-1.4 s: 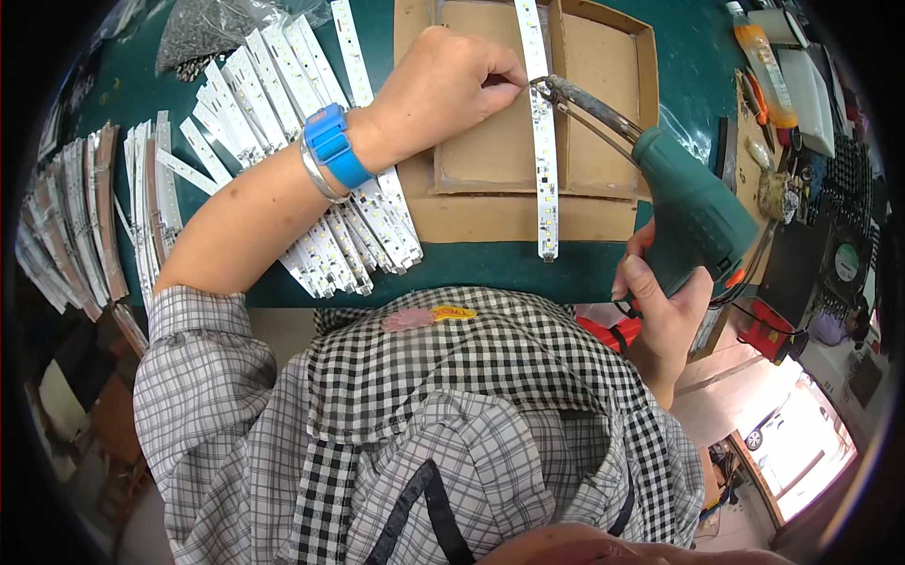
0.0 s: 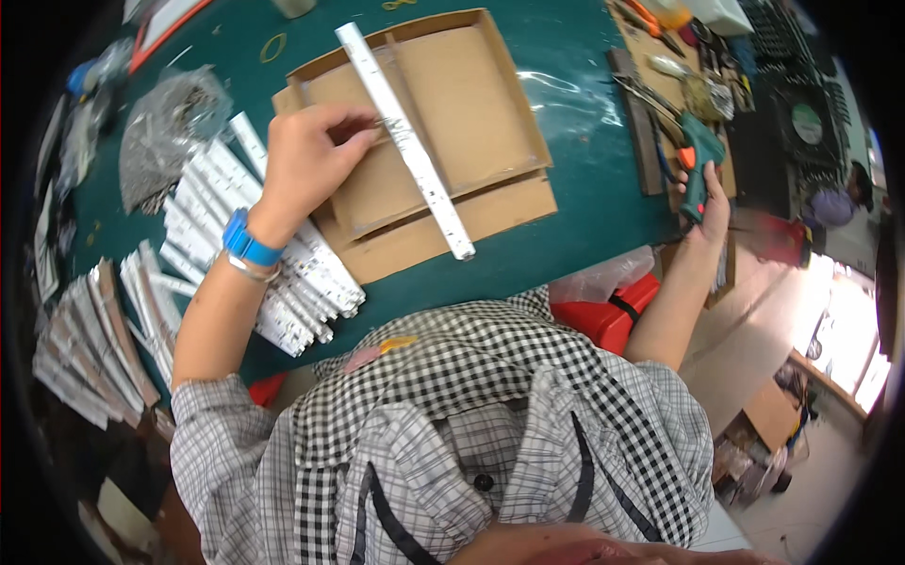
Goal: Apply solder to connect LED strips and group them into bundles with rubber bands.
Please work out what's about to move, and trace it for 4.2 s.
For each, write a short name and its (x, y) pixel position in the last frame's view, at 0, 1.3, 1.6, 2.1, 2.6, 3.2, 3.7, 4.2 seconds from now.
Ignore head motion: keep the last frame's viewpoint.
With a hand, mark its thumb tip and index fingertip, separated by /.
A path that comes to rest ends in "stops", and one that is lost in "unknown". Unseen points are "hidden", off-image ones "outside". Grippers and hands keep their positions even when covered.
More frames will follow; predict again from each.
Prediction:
single white LED strip: (406, 141) (284, 204) hidden hidden hidden hidden hidden hidden
bundle of white LED strips: (254, 240) (254, 240) (276, 231) (289, 247) (290, 279) (273, 281) (125, 227) (125, 277)
left hand: (365, 131)/(365, 113) (211, 280)/(197, 263) (232, 270)/(210, 242) (276, 294)/(263, 252) (305, 323)/(291, 297) (315, 312)/(287, 301) unknown
right hand: (710, 158)/(693, 152) (280, 147)/(281, 147) (334, 149)/(273, 165) (350, 210)/(262, 220) (401, 279)/(307, 239) (332, 307)/(273, 276) unknown

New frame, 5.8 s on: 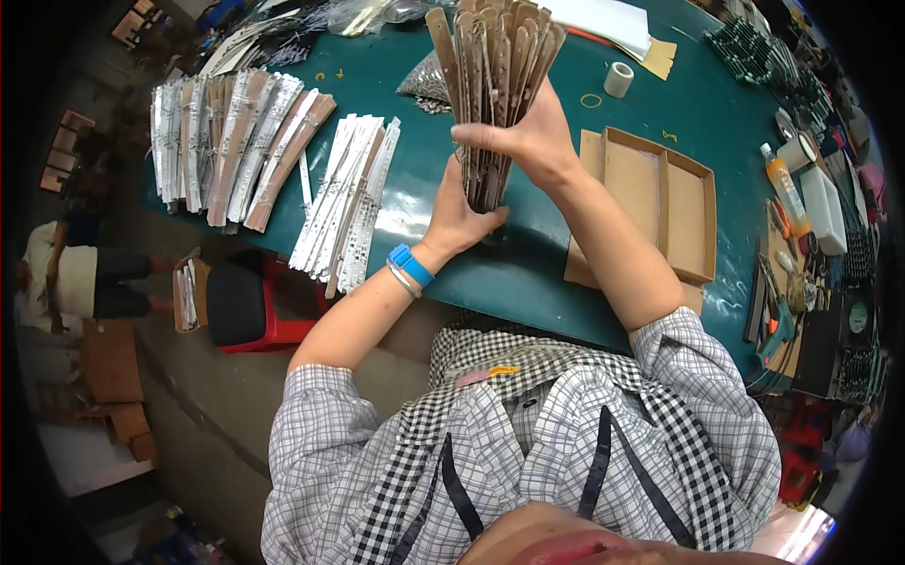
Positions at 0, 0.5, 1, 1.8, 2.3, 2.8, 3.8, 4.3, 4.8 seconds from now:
bundle of white LED strips: (489, 106) (514, 94) (500, 128) (483, 114) (452, 111) (478, 84) (543, 223) (544, 232) (551, 244)
roll of clear wrapping film: (618, 79) (618, 79) (618, 79) (618, 79) (618, 77) (541, 152) (541, 329) (541, 327) (499, 334)
left hand: (513, 214)/(473, 149) (516, 188)/(497, 145) (501, 232)/(524, 196) (516, 230)/(513, 224) (481, 233)/(479, 215) (503, 211)/(492, 189) (529, 329)/(530, 300) (528, 339)/(519, 309) (477, 304)/(473, 284)
right hand: (456, 132)/(480, 59) (473, 122)/(512, 51) (473, 194)/(461, 161) (484, 217)/(464, 186) (613, 86)/(606, 70) (571, 133)/(573, 128) (546, 318)/(549, 305) (549, 311)/(547, 307) (516, 295)/(513, 296)

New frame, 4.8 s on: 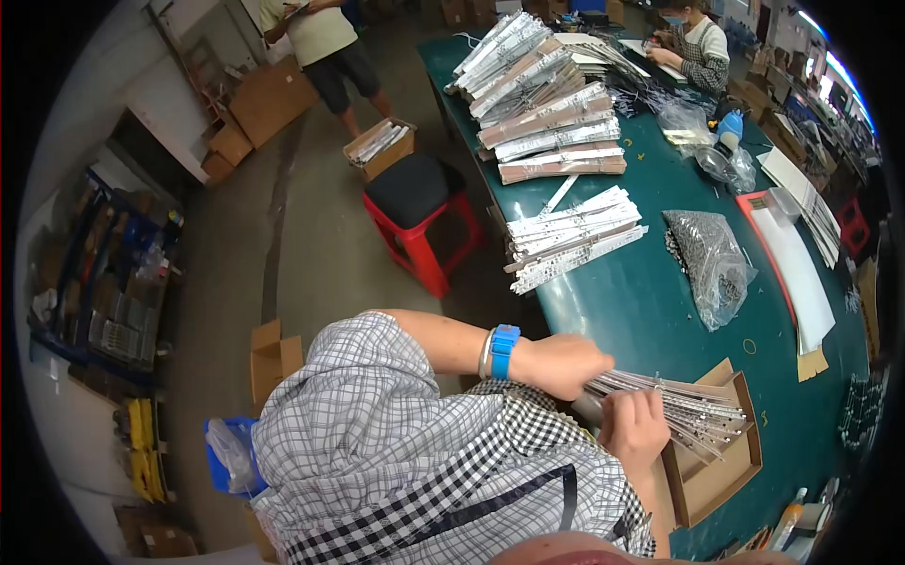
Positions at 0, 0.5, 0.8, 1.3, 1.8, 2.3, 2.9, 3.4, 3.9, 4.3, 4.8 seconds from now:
bundle of white LED strips: (653, 400) (665, 398) (688, 389) (696, 362) (692, 307) (674, 249) (706, 332) (655, 444) (707, 388) (740, 289) (676, 440)
roll of clear wrapping film: (588, 410) (618, 402) (655, 369) (655, 339) (623, 326) (639, 296) (626, 385) (658, 343) (718, 325) (677, 378) (660, 384)
left hand: (579, 383)/(591, 370) (604, 357)/(624, 343) (615, 331)/(658, 315) (612, 334)/(651, 313) (618, 327)/(632, 297) (598, 317)/(619, 281) (593, 366)/(630, 342) (569, 385)/(604, 379) (643, 331)/(671, 320) (646, 344)/(669, 316) (562, 419)/(586, 436)
right hand: (613, 402)/(614, 401) (649, 362)/(657, 362) (664, 325)/(670, 319) (638, 334)/(667, 317) (602, 344)/(637, 303) (632, 347)/(657, 322) (600, 426)/(618, 368) (654, 382)/(647, 347) (679, 375)/(692, 320) (650, 379)/(679, 367) (627, 427)/(613, 395)

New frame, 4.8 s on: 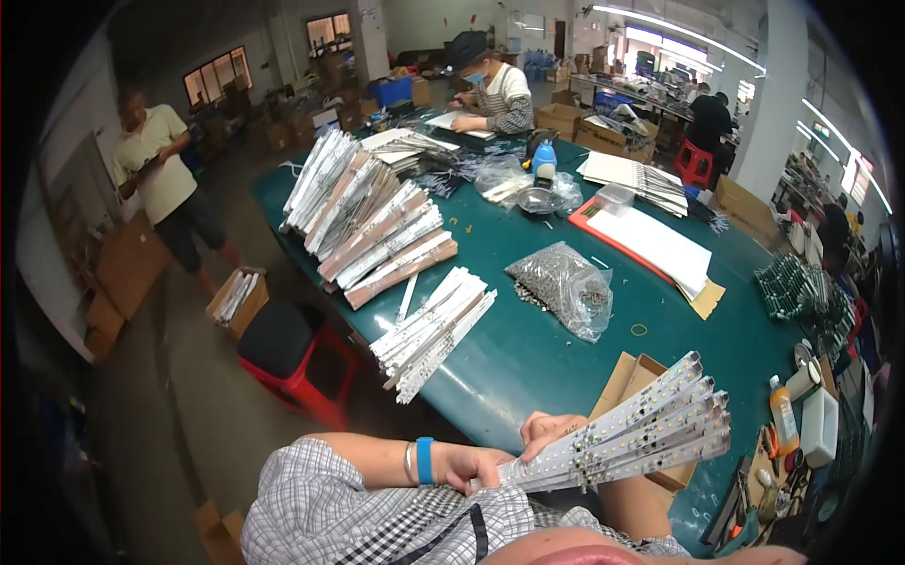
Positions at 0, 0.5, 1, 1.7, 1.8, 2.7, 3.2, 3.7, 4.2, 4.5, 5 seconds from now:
bundle of white LED strips: (611, 445) (580, 358) (597, 373) (609, 384) (607, 378) (516, 325) (528, 387) (543, 376) stops
roll of clear wrapping film: (565, 414) (557, 424) (561, 445) hidden hidden hidden hidden (549, 406) (548, 411) (549, 396) (575, 408)
left hand: (500, 485)/(534, 486) (548, 454)/(539, 396) (534, 470)/(547, 404) (524, 464)/(537, 392) (528, 459)/(537, 388) (501, 415)/(503, 397) (476, 415)/(487, 379) (549, 430)/(557, 384) (546, 398)/(549, 395) (550, 365)/(548, 363) (556, 312)/(552, 312)
right hand: (559, 462)/(532, 444) (527, 441)/(552, 393) (540, 453)/(548, 422) (536, 443)/(546, 416) (534, 436)/(545, 410) (600, 361)/(601, 364) (584, 425)/(600, 421) (545, 401)/(561, 399) (537, 431)/(574, 400) (535, 408)/(575, 365) (564, 403)/(583, 374)

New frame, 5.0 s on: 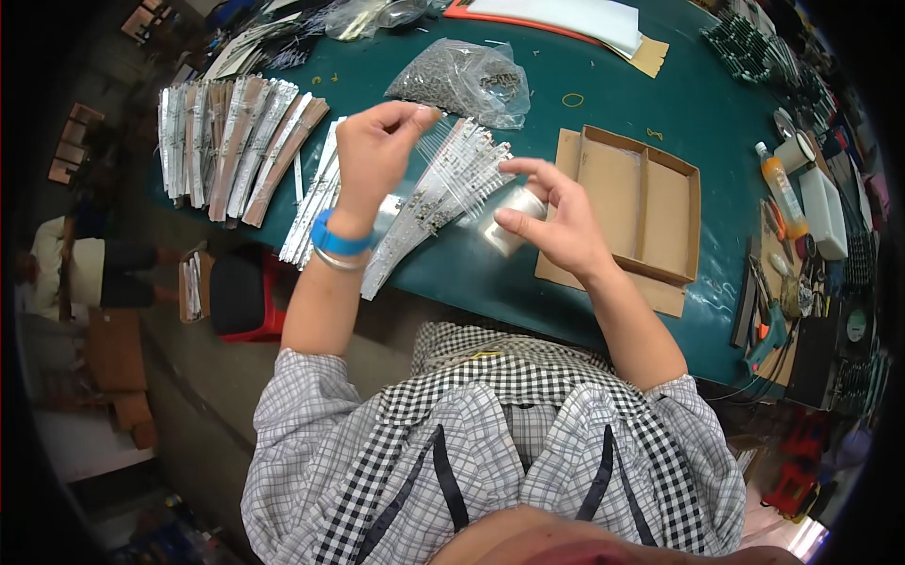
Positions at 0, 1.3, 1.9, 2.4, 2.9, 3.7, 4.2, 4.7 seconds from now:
bundle of white LED strips: (428, 208) (427, 189) (472, 240) (466, 231) (507, 177) (472, 203) (513, 223) (429, 217)
roll of clear wrapping film: (513, 220) (498, 210) (498, 158) (508, 167) (547, 212) (549, 234) (593, 216) (521, 206)
left hand: (433, 114)/(431, 116) (456, 202)/(447, 118) (484, 258)/(524, 198) (490, 234)/(487, 191) (497, 222)/(479, 169) (498, 213)/(478, 151) (540, 262)/(546, 192) (476, 262)/(386, 116)
right hand: (494, 219)/(507, 173) (486, 218)/(500, 184) (534, 141)/(511, 142) (508, 172)/(514, 152) (540, 217)/(543, 185) (541, 245)/(555, 220) (558, 223)/(557, 174) (469, 230)/(488, 177)

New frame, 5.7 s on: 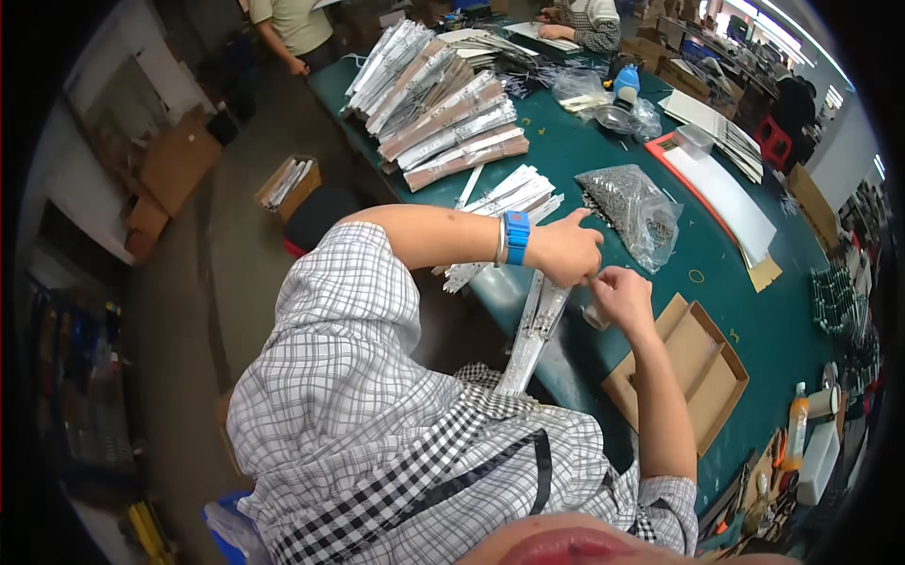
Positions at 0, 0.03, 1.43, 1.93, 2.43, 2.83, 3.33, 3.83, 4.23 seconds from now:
bundle of white LED strips: (542, 308) (542, 304) hidden (624, 311) (548, 233) (445, 93) (434, 93) (418, 99) (418, 99)
roll of clear wrapping film: (597, 314) (594, 308) (646, 300) (646, 300) (646, 300) (646, 300) (646, 300) (646, 300) hidden

